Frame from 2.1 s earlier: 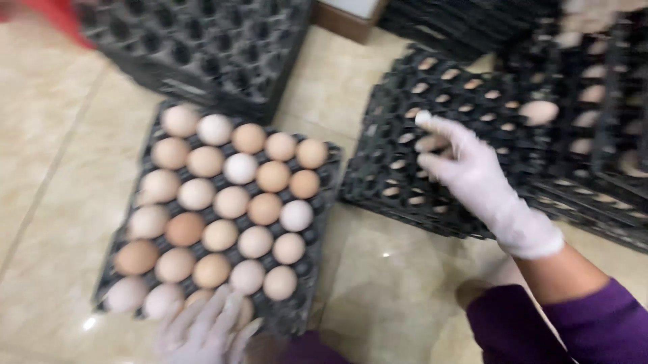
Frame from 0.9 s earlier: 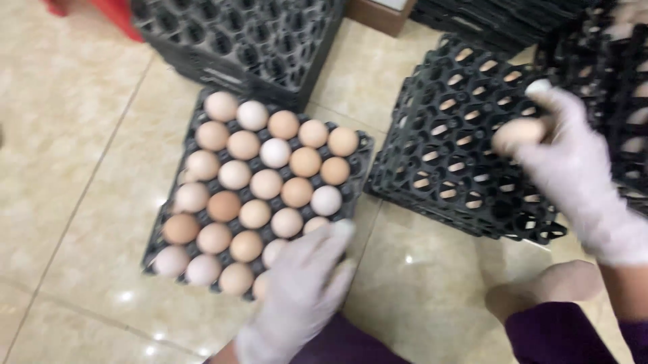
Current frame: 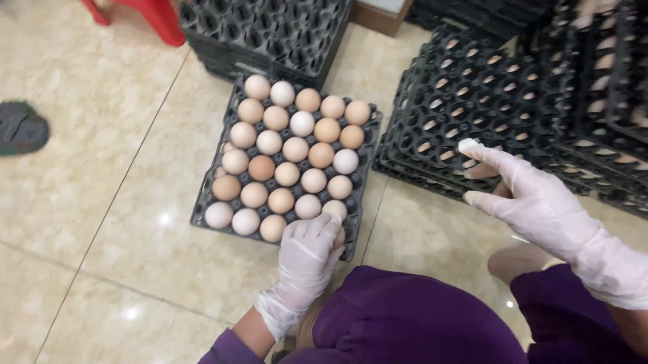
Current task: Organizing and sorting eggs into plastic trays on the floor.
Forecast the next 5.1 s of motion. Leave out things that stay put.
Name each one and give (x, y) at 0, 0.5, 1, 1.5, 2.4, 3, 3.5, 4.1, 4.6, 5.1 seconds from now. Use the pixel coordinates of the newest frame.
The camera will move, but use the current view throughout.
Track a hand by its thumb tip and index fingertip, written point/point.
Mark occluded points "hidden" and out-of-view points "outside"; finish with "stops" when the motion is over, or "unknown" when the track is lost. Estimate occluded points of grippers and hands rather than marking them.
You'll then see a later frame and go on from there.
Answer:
black plastic egg tray: (484, 106) (484, 106) (484, 122) (484, 120) (493, 114) (369, 127) (320, 170) (316, 175) (300, 178) (297, 172)
left hand: (340, 250)/(341, 217) (341, 245)/(339, 220) (345, 232)/(349, 210) (340, 234)/(345, 209) (344, 232)/(349, 212) (287, 214)/(266, 182) (266, 259)/(245, 231) (230, 211)/(219, 178) (218, 171)/(192, 141) (301, 183)/(278, 141)
right hand: (475, 203)/(468, 150) (545, 172)/(560, 160) (526, 175)/(524, 186) (535, 179)/(531, 184) (554, 177)/(550, 171) (478, 142)/(466, 135) (425, 149)/(418, 139) (410, 223)/(412, 223) (406, 229)/(403, 225) (353, 202)/(355, 143)

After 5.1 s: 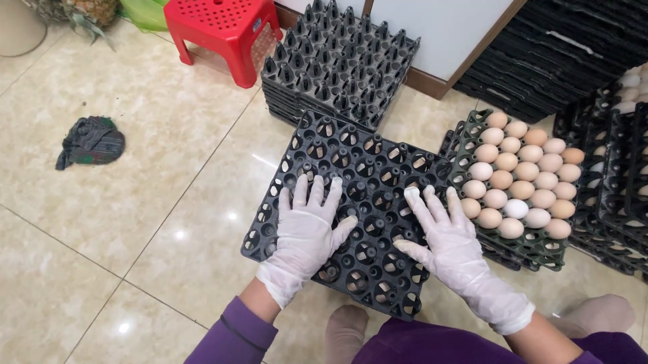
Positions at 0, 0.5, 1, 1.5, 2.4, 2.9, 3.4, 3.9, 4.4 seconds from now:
black plastic egg tray: (349, 210) (347, 209) (346, 209) (347, 202) (363, 198) stops
tan egg: (469, 207) (469, 207) (469, 207) (469, 207) (469, 207) (469, 207) (462, 207) (512, 198) (519, 224)
left hand: (354, 221)/(337, 179) (352, 220)/(337, 181) (342, 189)/(334, 153) (364, 181)/(354, 151) (423, 190)/(426, 162) (507, 186)/(500, 169) (487, 211)/(487, 209) (518, 210)/(504, 175) (533, 240)/(515, 220)
right hand: (400, 247)/(408, 191) (395, 244)/(409, 192) (399, 221)/(414, 166) (390, 204)/(403, 159) outside (578, 238)/(565, 217) (453, 214)/(464, 199) (504, 213)/(505, 188) (501, 245)/(499, 203)

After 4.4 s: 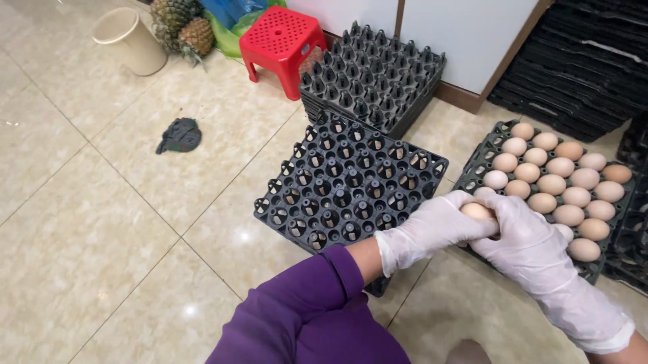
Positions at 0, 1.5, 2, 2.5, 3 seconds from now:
tan egg: (478, 213) (325, 119) stops
beige egg: hidden (511, 240) (494, 212) (435, 199) (289, 129)
left hand: (489, 229)/(486, 215) (430, 192)/(444, 174) (452, 228)/(447, 195) (418, 215)/(418, 195) (298, 134)/(281, 126)
right hand: (472, 240)/(474, 199) (506, 244)/(512, 236) (485, 227)/(489, 208) (455, 230)/(458, 186) (481, 218)/(478, 188)

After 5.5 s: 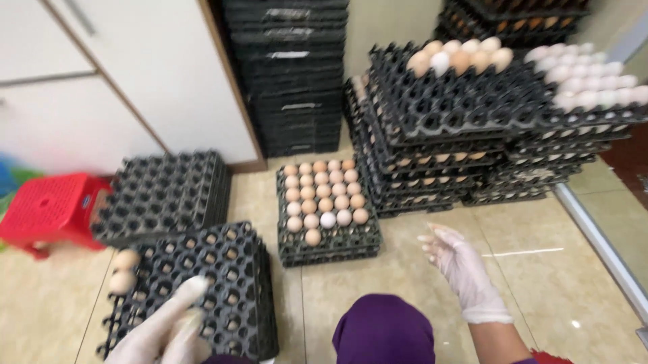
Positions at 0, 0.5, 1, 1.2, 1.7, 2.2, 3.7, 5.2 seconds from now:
light brown egg: (313, 237) (313, 237) (317, 239) (315, 233) (291, 226) (257, 271) (119, 308) (117, 318)
white egg: (327, 219) (327, 219) (327, 219) hidden hidden hidden (341, 223) (113, 342)
right hand: (439, 231)/(435, 226) (323, 212)/(322, 211) (321, 242)/(320, 239) (317, 236)/(319, 234) (285, 221)/(293, 218) (260, 284)/(266, 260) (340, 222)/(342, 216) (292, 210)/(293, 194)

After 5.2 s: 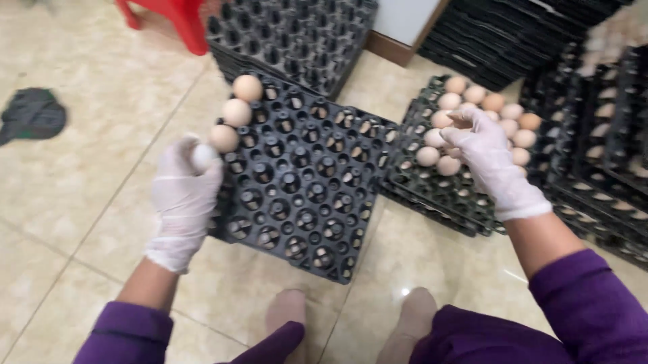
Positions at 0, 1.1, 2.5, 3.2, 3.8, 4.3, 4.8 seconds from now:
pinkish egg: (449, 164) (426, 149) (194, 192) stops
peach-brown egg: (516, 190) (516, 190) (516, 190) (506, 190) (390, 178) (250, 211) (217, 203)
left hand: (213, 159)/(190, 140) (338, 203)/(344, 158) (206, 194)/(188, 179) (265, 196)/(261, 161) (361, 220)/(358, 168) (267, 212)/(252, 177) (224, 201)/(214, 180)
right hand: (446, 131)/(454, 111) (426, 159)/(437, 138) (511, 168)/(515, 165) (498, 191)/(509, 186) (397, 185)/(393, 120) (327, 207)/(310, 140) (425, 131)/(425, 109)

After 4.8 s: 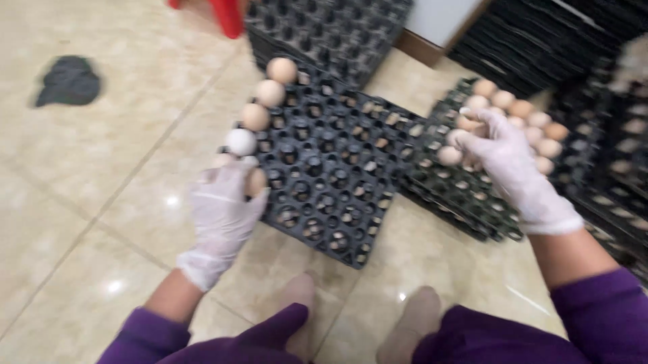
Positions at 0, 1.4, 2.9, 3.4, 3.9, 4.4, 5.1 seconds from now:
pale pink egg: hidden (435, 152) (289, 159) (279, 160) (268, 161) hidden hidden
pale cream egg: (450, 155) (450, 155) (450, 155) (464, 150) (376, 143) (285, 125) (291, 135)
left hand: (258, 182)/(252, 160) (377, 197)/(390, 156) (301, 158)/(302, 134) (339, 163)/(349, 129) (376, 170)/(381, 123) (295, 136)/(288, 94) (296, 145)/(296, 116)
right hand: (462, 136)/(463, 115) (433, 161)/(450, 102) (472, 166)/(476, 153) (465, 149)/(467, 145) (365, 157)/(369, 125) (406, 114)/(408, 102) (472, 151)/(480, 137)

